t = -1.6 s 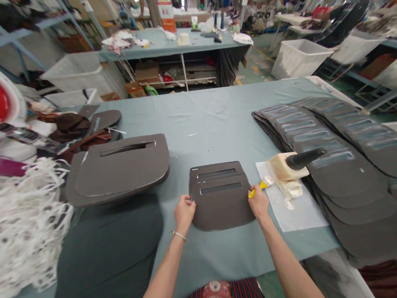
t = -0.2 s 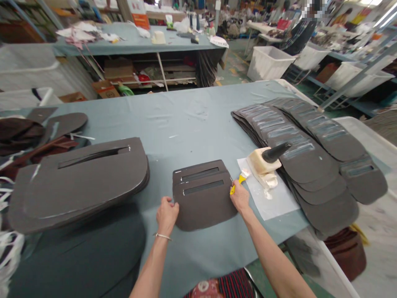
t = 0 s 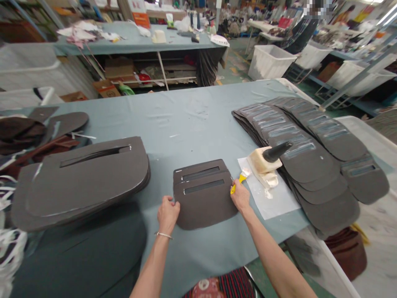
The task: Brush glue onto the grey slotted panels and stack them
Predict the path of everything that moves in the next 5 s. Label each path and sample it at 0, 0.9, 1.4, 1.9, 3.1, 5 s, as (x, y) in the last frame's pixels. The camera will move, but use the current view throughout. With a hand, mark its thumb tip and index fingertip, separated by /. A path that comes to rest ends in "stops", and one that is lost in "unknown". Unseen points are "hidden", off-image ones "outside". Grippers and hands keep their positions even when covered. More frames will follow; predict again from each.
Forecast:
yellow-handled glue brush: (239, 181) (242, 180) (170, 208) (235, 197) (153, 156) (114, 152)
grey slotted panel: (205, 200) (192, 187) stops
dark green fabric piece: (81, 255) (81, 255) (73, 291) (182, 228) (175, 226) (175, 226)
left hand: (177, 202)/(173, 199) (133, 229)/(129, 225) (150, 240)/(149, 235) (180, 245)/(180, 228) (138, 251)/(139, 240) (57, 222)/(60, 204)
right hand: (234, 188)/(233, 186) (233, 186)/(235, 186) (160, 225)/(164, 220) (225, 207)/(227, 204) (148, 165)/(155, 154) (108, 151)/(117, 156)

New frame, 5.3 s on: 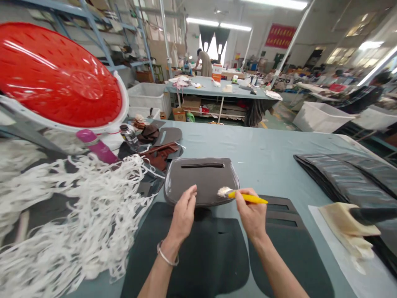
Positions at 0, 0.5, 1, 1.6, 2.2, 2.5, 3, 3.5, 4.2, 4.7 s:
yellow-handled glue brush: (241, 196) (252, 201) (217, 168) (229, 160) (251, 175) (252, 178) (312, 211) (357, 278) (347, 273) (343, 271)
grey slotted panel: (202, 180) (202, 180) (202, 180) (202, 180) (198, 182) (199, 183) (249, 216) (279, 268) (279, 264) (279, 264)
left hand: (193, 197)/(196, 186) (176, 189)/(180, 182) (191, 191)/(192, 181) (192, 191)/(193, 182) (229, 173)/(226, 172) (234, 171)/(231, 172) (269, 216)/(267, 201) (269, 258)/(259, 258) (264, 253)/(260, 241) (262, 252)/(259, 241)
right hand: (236, 195)/(234, 197) (247, 197)/(247, 197) (215, 166)/(214, 168) (228, 158)/(227, 161) (245, 178)/(241, 170) (247, 179)/(242, 177) (306, 201)/(298, 200) (342, 272)/(343, 277) (331, 269)/(333, 272) (329, 268)/(332, 271)

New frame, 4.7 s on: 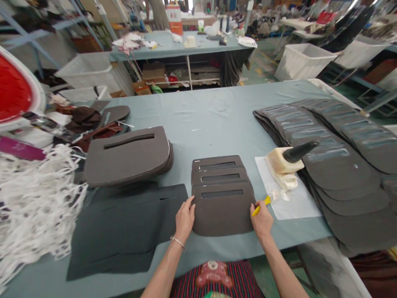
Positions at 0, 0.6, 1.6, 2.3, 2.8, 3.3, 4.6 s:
yellow-handled glue brush: (264, 204) (263, 204) (266, 201) (260, 182) (260, 183) (261, 181) (260, 179)
left hand: (193, 205)/(194, 197) (195, 205)/(194, 197) (196, 205)/(197, 198) (195, 190)/(192, 188) (196, 189)/(190, 185) (197, 188)/(194, 186) (194, 186)/(194, 182)
right hand: (254, 204)/(256, 206) (255, 205)/(256, 206) (258, 205)/(260, 203) (251, 187)/(253, 184) (251, 187)/(253, 185) (251, 187)/(254, 183) (250, 182)/(253, 180)

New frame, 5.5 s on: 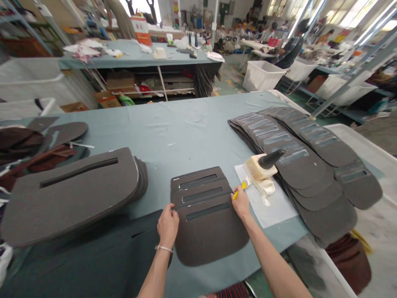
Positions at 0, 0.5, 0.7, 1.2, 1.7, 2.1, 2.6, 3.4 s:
yellow-handled glue brush: (241, 189) (241, 189) (241, 189) (239, 185) (234, 182) (220, 150) (221, 148) (164, 222)
grey slotted panel: (197, 178) (197, 178) (197, 178) (197, 178) (197, 178) (186, 150) (182, 145) (182, 145)
grey slotted panel: (202, 194) (202, 194) (202, 194) (202, 194) (201, 193) (191, 161) (188, 155) (188, 155)
grey slotted panel: (210, 230) (210, 230) (210, 230) (211, 229) (207, 218) (199, 184) (197, 173) (192, 166)
dark green fabric piece: (84, 265) (84, 265) (84, 265) (84, 265) (84, 265) (84, 265) (84, 265) (79, 289)
left hand: (174, 211)/(174, 207) (174, 212)/(174, 207) (174, 211)/(175, 206) (176, 206)/(167, 204) (178, 206)/(169, 199) (173, 172)/(164, 166) (165, 183)/(160, 178) (81, 270)/(37, 297)
right hand: (233, 195)/(235, 192) (233, 194)/(235, 192) (233, 195)/(234, 192) (230, 192)/(231, 189) (228, 191)/(228, 187) (213, 158)/(213, 155) (214, 154)/(215, 154) (163, 233)/(157, 233)

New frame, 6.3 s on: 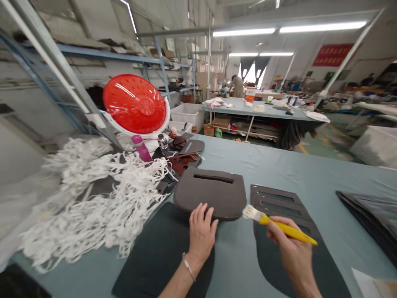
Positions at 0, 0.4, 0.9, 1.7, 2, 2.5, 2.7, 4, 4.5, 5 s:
yellow-handled glue brush: (277, 225) (180, 179) (250, 178) (245, 229) (198, 180) (196, 172) (226, 177) (281, 213) (370, 283) (356, 266)
grey slotted panel: (211, 194) (211, 194) (211, 194) (211, 194) (211, 194) (211, 194) (211, 194) (250, 200) (282, 258) (285, 262)
left hand: (213, 220)/(213, 207) (204, 216)/(207, 206) (204, 216)/(209, 205) (181, 191)/(185, 186) (193, 198)/(194, 191) (191, 198)/(194, 190) (190, 198)/(194, 190) (269, 197)/(265, 189) (280, 233)/(276, 226) (284, 231)/(279, 225)
right hand: (271, 223)/(272, 220) (180, 177)/(180, 177) (248, 176)/(249, 179) (238, 222)/(239, 226) (197, 180)/(197, 179) (200, 171)/(199, 172) (222, 174)/(222, 176) (274, 207)/(271, 207) (350, 268)/(352, 272) (346, 261)/(350, 265)

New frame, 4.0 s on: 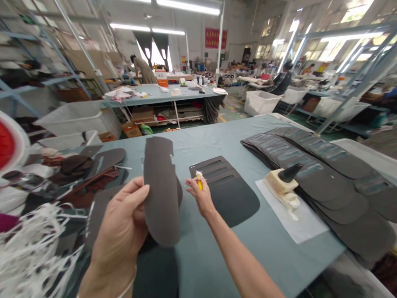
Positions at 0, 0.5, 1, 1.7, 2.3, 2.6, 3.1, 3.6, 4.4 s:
yellow-handled glue brush: (200, 182) (255, 187) (251, 182) (253, 178) stops
grey slotted panel: (161, 192) (218, 209) (223, 208) (231, 202) stops
left hand: (152, 187)/(153, 180) (202, 198)/(201, 194) (208, 193)/(205, 190) (210, 204)/(206, 205) stops
right hand: (192, 182)/(193, 182) (246, 186)/(249, 188) (247, 183)/(249, 183) stops

